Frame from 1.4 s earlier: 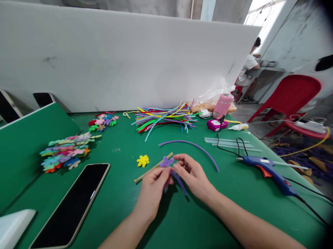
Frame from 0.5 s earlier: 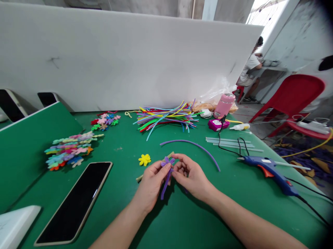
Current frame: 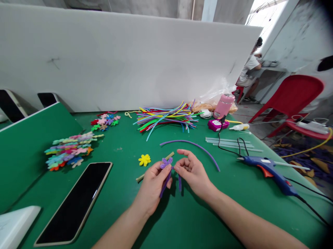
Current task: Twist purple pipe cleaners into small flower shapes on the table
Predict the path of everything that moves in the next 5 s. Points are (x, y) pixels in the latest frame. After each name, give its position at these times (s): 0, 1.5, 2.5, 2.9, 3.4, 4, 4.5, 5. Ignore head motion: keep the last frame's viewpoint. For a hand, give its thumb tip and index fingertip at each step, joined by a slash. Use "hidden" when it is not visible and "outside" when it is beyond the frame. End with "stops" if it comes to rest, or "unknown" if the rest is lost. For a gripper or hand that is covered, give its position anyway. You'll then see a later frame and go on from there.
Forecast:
purple pipe cleaner flower: (168, 165) (173, 164) (174, 164) (172, 167) (174, 170) (175, 171) (172, 164) (171, 166)
left hand: (172, 165)/(172, 169) (172, 164)/(175, 167) (169, 164)/(169, 171) (175, 169)/(176, 170) (179, 172)/(177, 176) (182, 173)/(177, 179) (173, 165)/(172, 168) (175, 166)/(174, 166)
right hand: (175, 167)/(178, 153) (178, 168)/(174, 156) (179, 167)/(176, 154) (178, 173)/(172, 157) (177, 169)/(174, 152) (176, 167)/(175, 155) (176, 169)/(174, 153) (175, 173)/(172, 154)

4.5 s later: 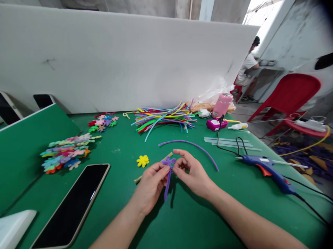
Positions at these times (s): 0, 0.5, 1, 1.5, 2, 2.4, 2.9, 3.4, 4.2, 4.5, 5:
left hand: (171, 166)/(170, 169) (173, 167)/(172, 167) (172, 167)/(172, 172) (172, 167)/(172, 168) (171, 167)/(171, 169) (172, 167)/(173, 170) (173, 167)/(175, 171) (173, 172)/(175, 178) (173, 168)/(176, 165) (175, 168)/(176, 169) (175, 173)/(178, 178)
right hand: (174, 170)/(173, 153) (173, 174)/(170, 155) (173, 170)/(174, 154) (174, 172)/(173, 154) (173, 174)/(168, 162) (174, 173)/(169, 162) (175, 175)/(167, 165) (174, 173)/(173, 154) (176, 173)/(170, 155) (176, 173)/(168, 158) (175, 174)/(173, 158)

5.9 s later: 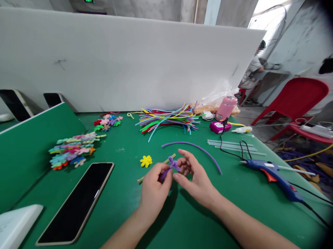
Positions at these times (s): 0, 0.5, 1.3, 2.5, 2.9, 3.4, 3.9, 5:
purple pipe cleaner flower: (172, 166) (180, 167) (182, 170) (180, 174) (176, 170) (179, 172) (175, 167) (181, 160)
left hand: (173, 171)/(173, 173) (176, 174)/(180, 177) (179, 174)/(178, 180) (181, 180)/(182, 191) (181, 174)/(179, 185) (179, 173)/(180, 180) (176, 170)/(175, 177) (177, 176)/(175, 191)
right hand: (176, 175)/(178, 153) (180, 167)/(184, 151) (180, 174)/(177, 151) (180, 175)/(177, 154) (180, 166)/(180, 148) (180, 164)/(181, 148) (179, 170)/(177, 153) (181, 163)/(185, 150)

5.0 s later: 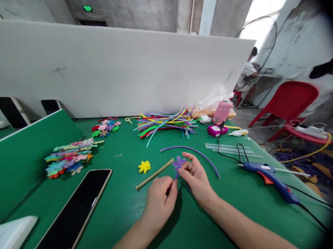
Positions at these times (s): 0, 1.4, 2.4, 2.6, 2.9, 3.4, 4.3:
purple pipe cleaner flower: (179, 165) (169, 174) stops
left hand: (176, 182)/(173, 197) (175, 174)/(175, 177) (173, 173)/(172, 180) (173, 174)/(174, 176) (174, 174)/(176, 175) (173, 172)/(173, 172) (174, 173)/(176, 175)
right hand: (179, 168)/(183, 155) (171, 185)/(171, 164) (173, 178)/(176, 157) (174, 176)/(179, 155) (173, 175)/(179, 156) (173, 180)/(173, 160) (176, 180)/(175, 161)

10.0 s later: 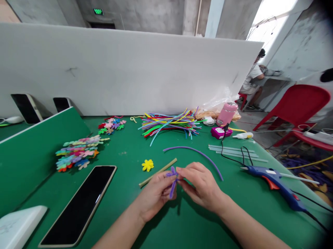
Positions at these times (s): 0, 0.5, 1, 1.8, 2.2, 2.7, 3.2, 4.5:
left hand: (177, 174)/(178, 183) (180, 179)/(182, 185) (180, 177)/(182, 179) (178, 174)/(178, 176) (176, 173)/(175, 177) (179, 176)/(177, 183) (179, 176)/(179, 186) (178, 173)/(175, 181)
right hand: (182, 183)/(175, 170) (179, 181)/(178, 160) (180, 173)/(177, 161) (181, 170)/(182, 154) (178, 180)/(176, 159) (179, 175)/(178, 158) (179, 174)/(183, 161) (180, 178)/(174, 162)

